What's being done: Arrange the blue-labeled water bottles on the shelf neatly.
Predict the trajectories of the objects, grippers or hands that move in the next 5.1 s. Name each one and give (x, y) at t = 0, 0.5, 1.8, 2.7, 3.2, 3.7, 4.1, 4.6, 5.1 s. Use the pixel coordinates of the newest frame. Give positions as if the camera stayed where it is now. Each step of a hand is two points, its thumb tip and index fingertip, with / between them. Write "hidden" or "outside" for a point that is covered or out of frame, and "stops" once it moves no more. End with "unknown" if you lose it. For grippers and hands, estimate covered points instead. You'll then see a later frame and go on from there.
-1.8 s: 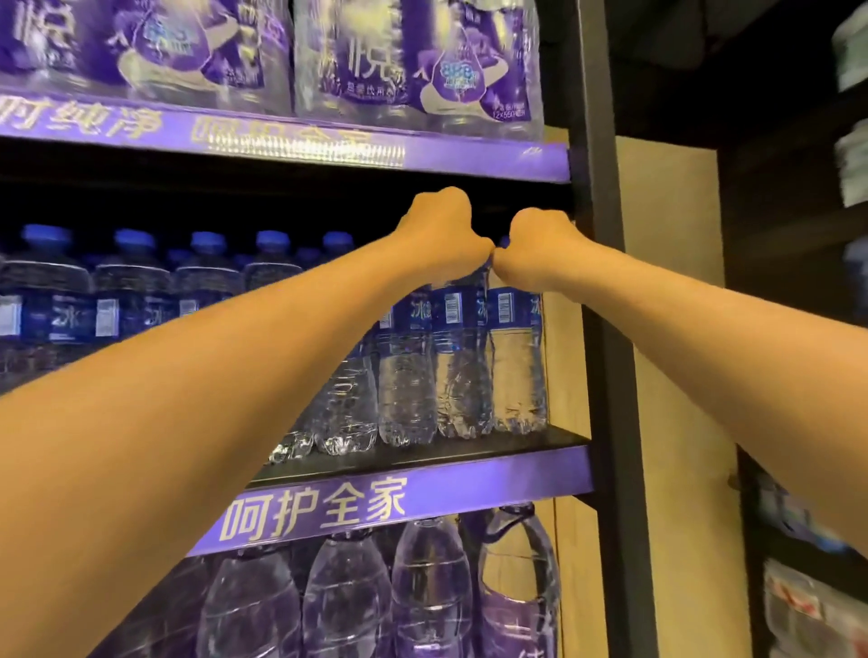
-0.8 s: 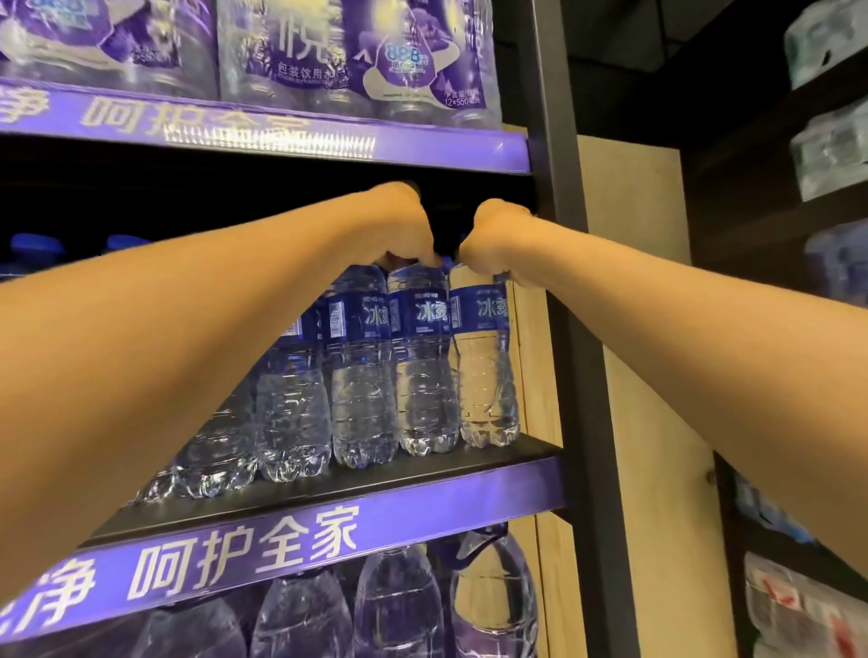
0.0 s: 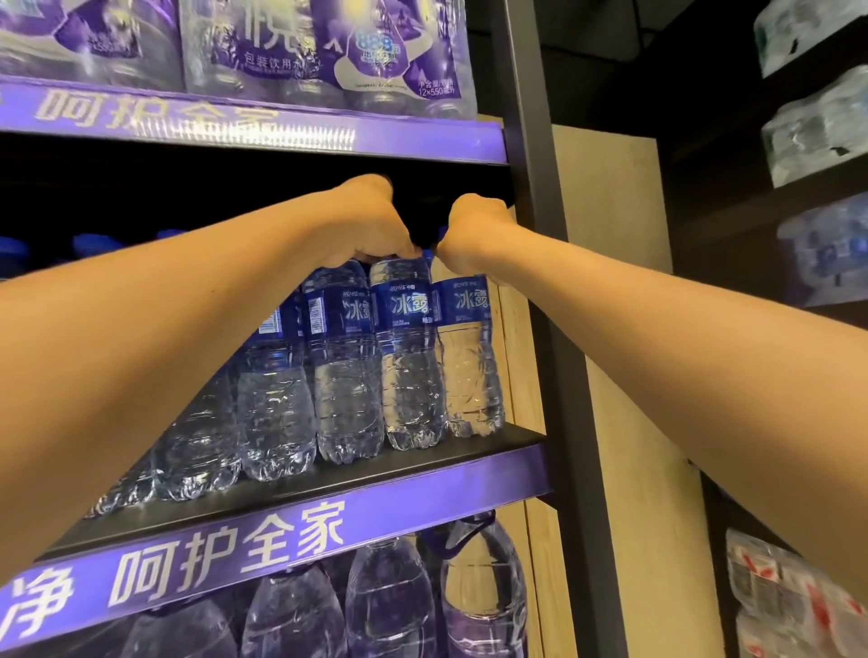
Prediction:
blue-labeled water bottle: (197, 418) (197, 418) (197, 418) (157, 378) (151, 377) (164, 375) (168, 374) (181, 374) (194, 369)
left hand: (420, 255)/(405, 222) (343, 221)/(331, 188) (301, 272)/(270, 240) (216, 236)/(176, 239) (192, 272)/(182, 238) (194, 273)/(178, 235) (199, 270)/(178, 237) (208, 277)/(183, 239) (67, 218)/(68, 185)
right hand: (439, 246)/(455, 227) (382, 233)/(410, 218) (297, 258)/(323, 233) (236, 243)/(276, 250) (203, 257)/(249, 233) (215, 264)/(260, 243) (209, 264)/(254, 243) (221, 273)/(243, 240) (191, 231)/(246, 222)

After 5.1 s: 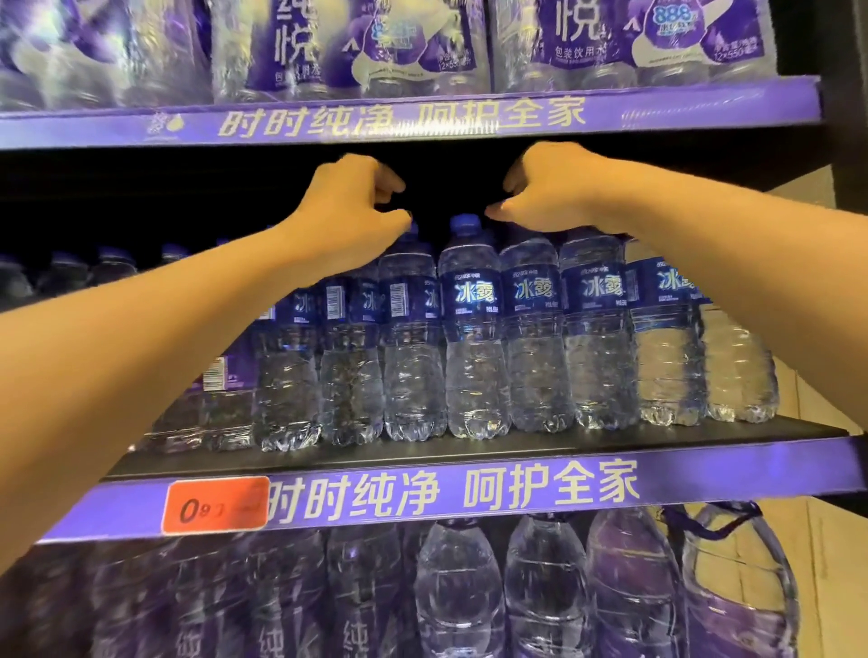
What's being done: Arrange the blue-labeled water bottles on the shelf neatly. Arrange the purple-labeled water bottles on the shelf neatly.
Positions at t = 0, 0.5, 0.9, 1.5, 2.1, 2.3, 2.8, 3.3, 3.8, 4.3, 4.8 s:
blue-labeled water bottle: (473, 328) (473, 328) (473, 328) (473, 328) (473, 328) (473, 328) (473, 328) (470, 333) (467, 332) (394, 347) (394, 347)
blue-labeled water bottle: (412, 332) (410, 335) (408, 335) (404, 336) (407, 337) (408, 336) (406, 336) (407, 336) (407, 336) (347, 342) (347, 342)
blue-labeled water bottle: (351, 339) (345, 338) (332, 339) (332, 339) (341, 339) (344, 339) (348, 340) (348, 340) (348, 340) hidden hidden
blue-labeled water bottle: (287, 347) (287, 347) (287, 347) (287, 347) (287, 347) (287, 347) (287, 347) (287, 347) (287, 347) (287, 347) (270, 343)
purple-labeled water bottle: (228, 373) (228, 373) (228, 373) (228, 373) (228, 373) (228, 373) (228, 373) (228, 373) (228, 373) (228, 373) (225, 349)
left hand: (407, 207)/(399, 182) (374, 252)/(343, 234) (348, 256)/(343, 225) (361, 268)/(346, 225) (355, 273)/(342, 239) (357, 271)/(346, 244) (380, 249)/(358, 229) (413, 260)/(397, 240) (416, 260)/(396, 237) (251, 234)/(244, 227) (255, 277)/(237, 247)
right hand: (484, 214)/(513, 205) (380, 245)/(392, 233) (371, 247)/(384, 225) (368, 245)/(391, 226) (377, 243)/(388, 220) (375, 243)/(386, 218) (377, 222)/(403, 213) (441, 284)/(460, 220) (438, 293)/(473, 236) (295, 247)/(325, 203) (245, 259)/(265, 229)

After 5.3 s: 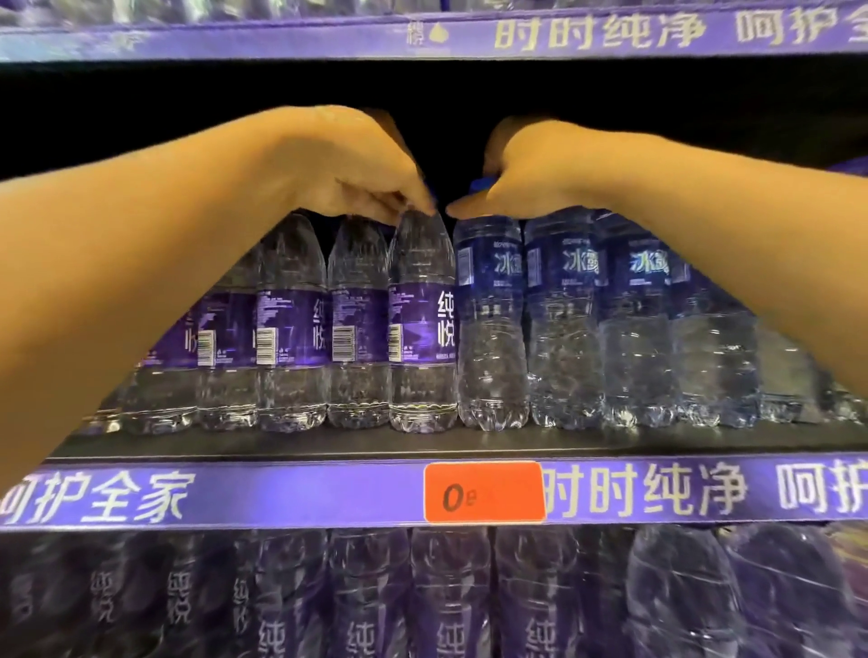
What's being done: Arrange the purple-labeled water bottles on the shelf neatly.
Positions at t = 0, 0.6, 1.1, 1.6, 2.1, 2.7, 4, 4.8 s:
blue-labeled water bottle: (491, 309) (484, 308) (491, 309) (490, 311) (491, 309) (462, 337) stops
left hand: (439, 217)/(443, 187) (431, 225)/(431, 208) (433, 226)/(438, 207) (431, 222)/(436, 196) (418, 196)/(413, 176) (310, 194)/(293, 153) (307, 232)/(322, 211) (311, 220)/(313, 209)
right hand: (445, 212)/(473, 190) (444, 211)/(461, 182) (450, 210)/(466, 182) (448, 209)/(464, 176) (446, 197)/(471, 178) (311, 202)/(345, 182) (308, 213)/(314, 174) (318, 217)/(324, 183)

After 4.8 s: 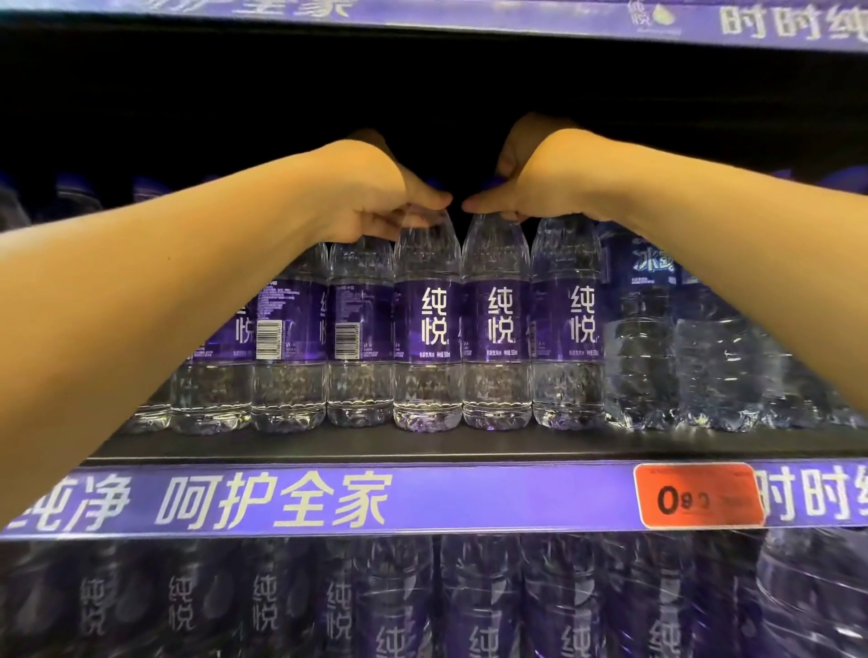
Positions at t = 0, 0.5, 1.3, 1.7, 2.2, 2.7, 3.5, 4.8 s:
purple-labeled water bottle: (361, 316) (361, 316) (351, 310) (350, 312) (356, 313) (343, 312) (356, 313) (353, 310)
left hand: (455, 209)/(452, 198) (429, 173)/(407, 149) (304, 202)/(294, 174) (325, 205)/(311, 156) (321, 207)/(318, 174) (322, 204)/(304, 201) (324, 211)/(313, 181) unknown
right hand: (465, 207)/(464, 171) (443, 166)/(465, 131) (340, 205)/(332, 194) (329, 202)/(324, 195) (331, 204)/(325, 174) (334, 196)/(324, 183) (337, 201)/(336, 191) unknown

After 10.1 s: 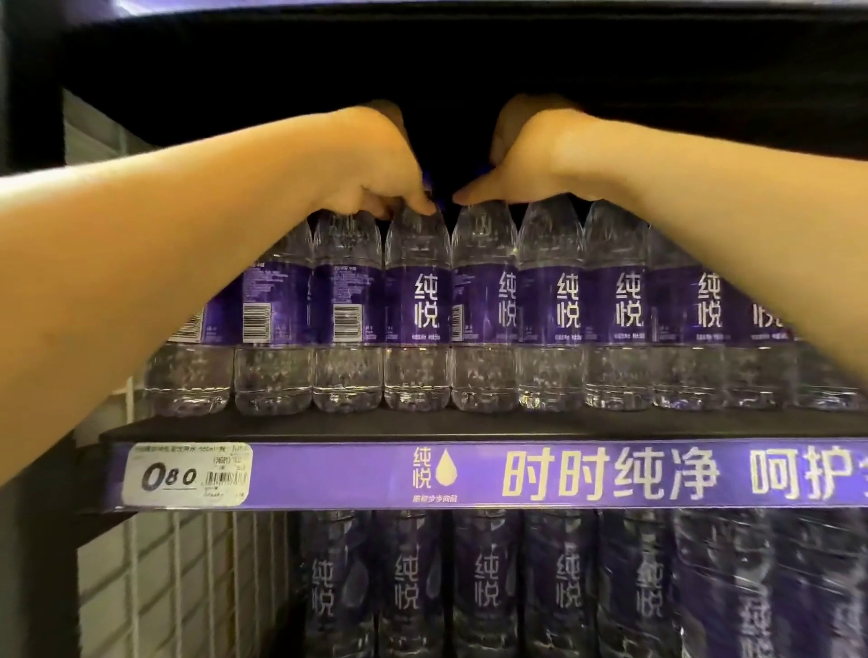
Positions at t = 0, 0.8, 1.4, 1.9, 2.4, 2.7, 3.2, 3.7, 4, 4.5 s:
left hand: (436, 222)/(428, 179) (452, 189)/(436, 157) (452, 187)/(419, 161) (414, 144)/(386, 120) (302, 160)/(270, 140) (316, 194)/(276, 133) (319, 185)/(279, 137) (314, 184)/(276, 135) (311, 180)/(277, 141) (312, 186)/(281, 147)
right hand: (455, 196)/(479, 164) (446, 188)/(453, 154) (457, 197)/(460, 163) (434, 155)/(461, 129) (306, 167)/(317, 132) (292, 186)/(307, 150) (299, 179)/(317, 144) (305, 186)/(330, 145) (315, 185)/(318, 159) (310, 189)/(324, 143)

